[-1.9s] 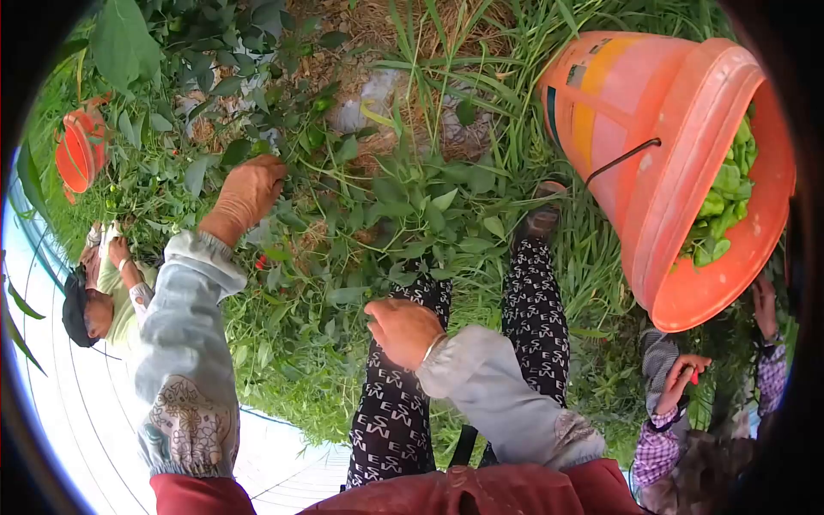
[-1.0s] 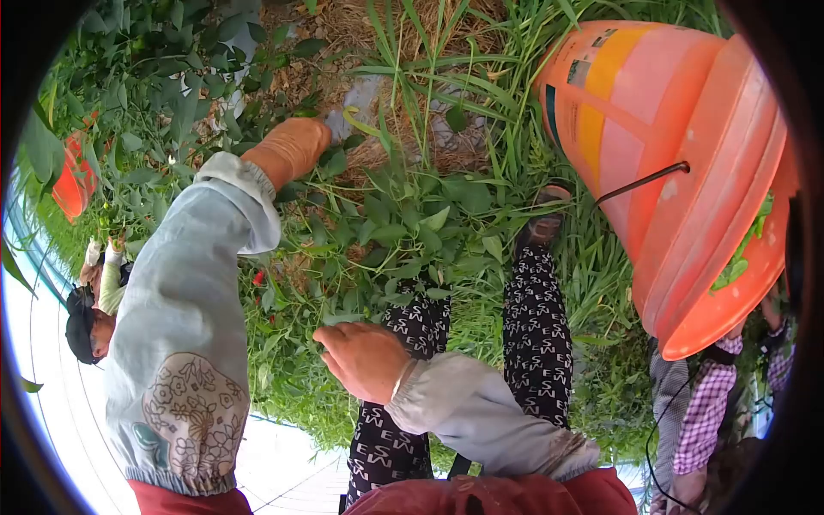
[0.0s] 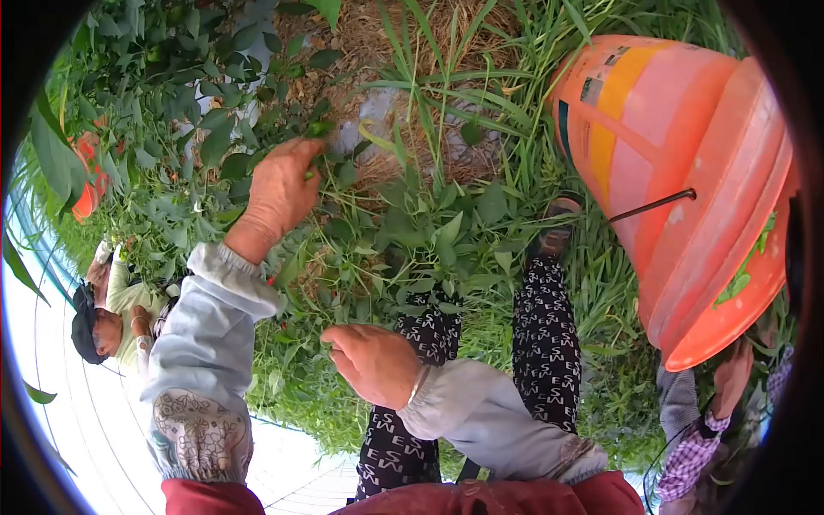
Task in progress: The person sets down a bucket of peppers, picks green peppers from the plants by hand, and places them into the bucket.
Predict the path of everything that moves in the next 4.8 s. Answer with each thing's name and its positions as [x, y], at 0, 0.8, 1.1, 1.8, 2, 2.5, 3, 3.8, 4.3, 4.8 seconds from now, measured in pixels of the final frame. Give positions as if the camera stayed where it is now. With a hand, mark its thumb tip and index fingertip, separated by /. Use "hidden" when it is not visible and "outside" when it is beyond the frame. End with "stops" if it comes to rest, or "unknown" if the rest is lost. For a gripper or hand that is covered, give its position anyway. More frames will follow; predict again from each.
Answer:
handful of green peppers: [309, 171] [288, 163] [285, 271] [369, 301] [376, 295] [381, 302] [375, 309] [364, 316] [359, 330] [357, 320]
small green pepper: hidden hidden hidden hidden hidden hidden hidden [359, 237] [345, 286] [330, 347]
left hand: [313, 166]/[318, 148] [303, 176]/[294, 155] [301, 269]/[287, 253] [330, 324]/[340, 286] [356, 314]/[365, 293] [384, 350]/[379, 346] [322, 308]/[318, 295] [363, 249]/[354, 231] [355, 326]/[343, 313] [348, 349]/[337, 341]
right hand: [337, 354]/[334, 337] [341, 335]/[336, 321] [346, 325]/[341, 310] [358, 313]/[359, 288] [368, 300]/[365, 284] [378, 295]/[373, 281] [366, 317]/[364, 308] [351, 325]/[349, 322] [349, 339]/[349, 326] [339, 337]/[344, 313]

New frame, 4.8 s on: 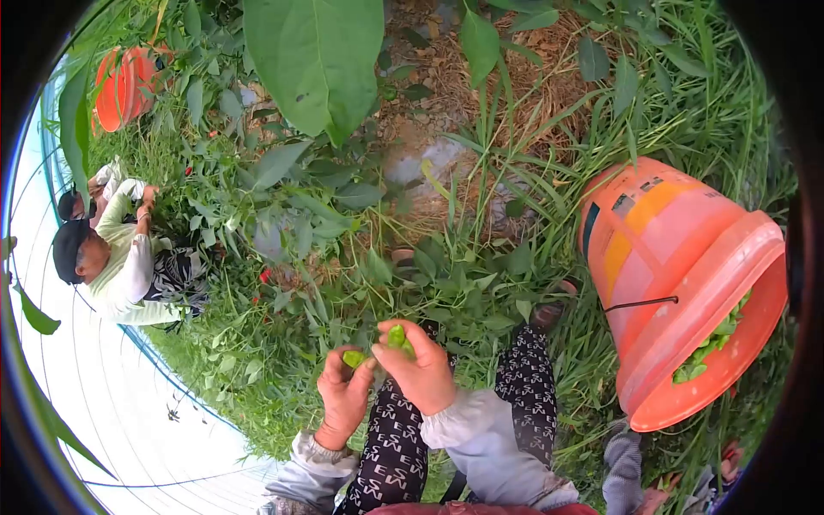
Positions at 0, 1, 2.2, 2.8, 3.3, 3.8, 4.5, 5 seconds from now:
handful of green peppers: [399, 340] [419, 323] [401, 328] [396, 323] [398, 313] [402, 312] [415, 321] [401, 319]
small green pepper: [354, 359] [406, 317] [388, 323] [384, 320] hidden hidden hidden hidden
small green pepper: hidden hidden hidden [294, 198] [323, 248] [394, 307] hidden hidden
left hand: [372, 364]/[362, 355] [405, 274]/[400, 235] [264, 200]/[274, 188] [280, 215]/[284, 192] [315, 262]/[313, 240] [377, 329]/[374, 313] [332, 291]/[327, 275] [271, 207]/[267, 208]
right hand: [379, 351]/[386, 330] [396, 330]/[407, 315] [381, 338]/[389, 321] [375, 335]/[384, 320] [385, 326]/[387, 308] [387, 321]/[391, 299] [428, 305]/[422, 293] [412, 305]/[407, 295]

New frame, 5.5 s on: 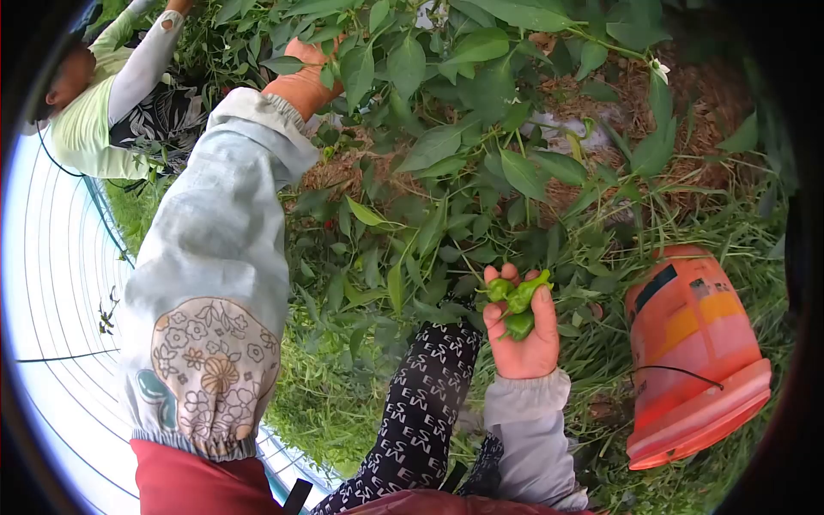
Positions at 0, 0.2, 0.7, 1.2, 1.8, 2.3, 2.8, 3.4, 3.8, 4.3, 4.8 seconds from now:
handful of green peppers: [516, 301] [523, 305] [521, 303] [512, 296] [509, 292] [506, 295] [506, 303] [506, 301] [507, 295] [496, 304] [500, 369]
left hand: [343, 64]/[336, 58] [340, 62]/[334, 55] [335, 67]/[330, 39] [320, 114]/[346, 84] [385, 83]/[382, 71] [344, 106]/[344, 98] [303, 167]/[305, 157] [306, 169]/[317, 155] [314, 158]/[323, 128] [355, 279]/[354, 270] [348, 325]/[351, 320]
right hand: [546, 291]/[534, 274] [549, 295]/[539, 281] [548, 292]/[538, 277] [539, 284]/[529, 271] [529, 279]/[522, 270] [526, 283]/[517, 272] [529, 290]/[518, 280] [533, 287]/[518, 275] [534, 280]/[518, 268] [517, 290]/[504, 280] [514, 358]/[507, 345]

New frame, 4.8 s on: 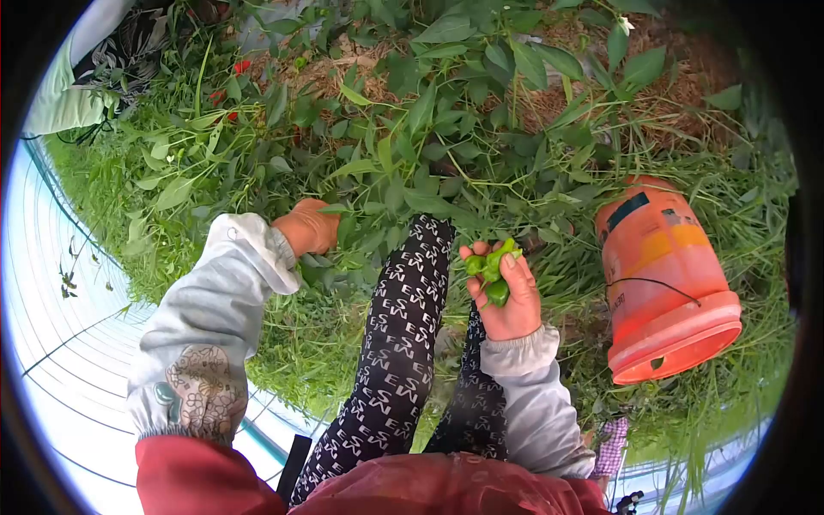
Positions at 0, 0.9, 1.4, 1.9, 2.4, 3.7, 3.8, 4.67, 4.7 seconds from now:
handful of green peppers: [492, 270] [598, 413] [678, 406] hidden hidden hidden hidden hidden hidden
left hand: [318, 240]/[320, 235] [370, 357]/[372, 340] [669, 436]/[687, 416] [623, 55]/[621, 62] [625, 6]/[613, 1] unknown
right hand: [509, 257]/[499, 244] [619, 420]/[619, 401] [678, 424]/[686, 404] [624, 355]/[628, 339] [597, 305]/[598, 290] [601, 297]/[604, 285] [595, 293]/[598, 281] [580, 284]/[582, 273] [580, 284]/[582, 273]

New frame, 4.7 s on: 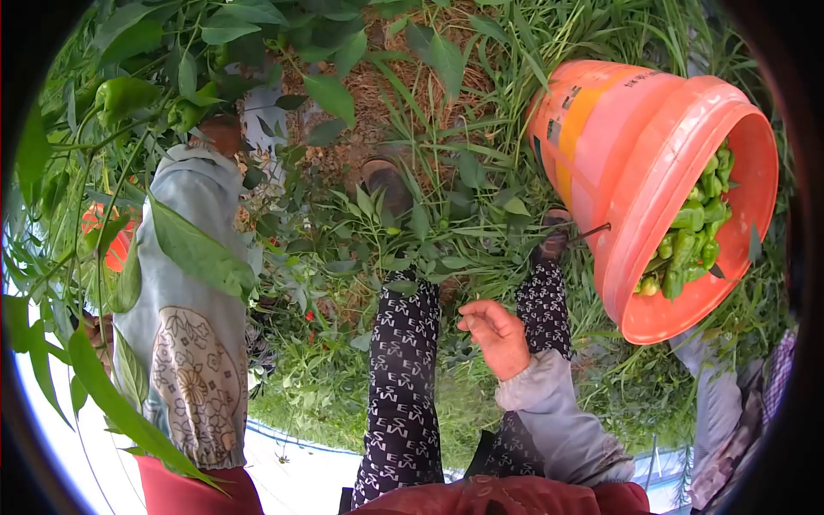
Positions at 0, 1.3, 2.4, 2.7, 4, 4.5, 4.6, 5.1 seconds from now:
dark green pepper: hidden hidden hidden [230, 214] [436, 308] hidden hidden hidden
light green pepper: hidden [212, 99] [212, 99] [212, 99] [212, 99] [238, 133] hidden hidden
left hand: [230, 123]/[224, 121] [240, 162]/[235, 153] [229, 179]/[219, 160] [243, 215]/[233, 190] [127, 123]/[167, 88] [239, 177]/[233, 153] [245, 188]/[243, 163] [243, 258]/[234, 226]
right hand: [470, 321]/[465, 313] [490, 337]/[482, 328] [457, 319]/[448, 309] [426, 308]/[417, 290] [436, 271]/[423, 267] [216, 163]/[198, 118] [202, 182]/[192, 137] [212, 302]/[236, 278]

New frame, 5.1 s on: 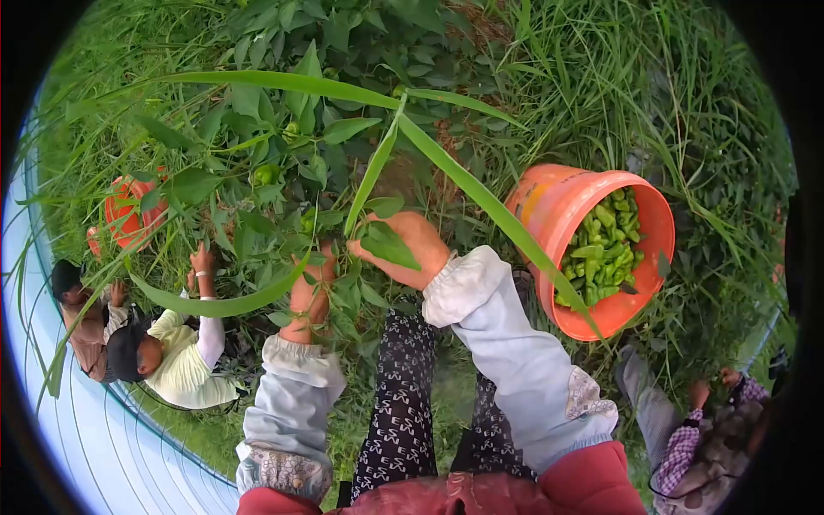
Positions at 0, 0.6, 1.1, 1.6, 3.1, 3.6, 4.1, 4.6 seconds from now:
left hand: [335, 246]/[328, 227] [331, 273]/[337, 240] [321, 303]/[320, 298] [255, 167]/[233, 153] [265, 189]/[257, 149] [325, 292]/[327, 266] [315, 223]/[319, 202] [291, 258]/[290, 251]
right hand: [356, 248]/[372, 240] [359, 255]/[362, 241] [385, 284]/[382, 275] [389, 294]/[384, 290] [496, 249]/[489, 223] [313, 236]/[330, 215] [339, 252]/[344, 224] [328, 245]/[330, 229]

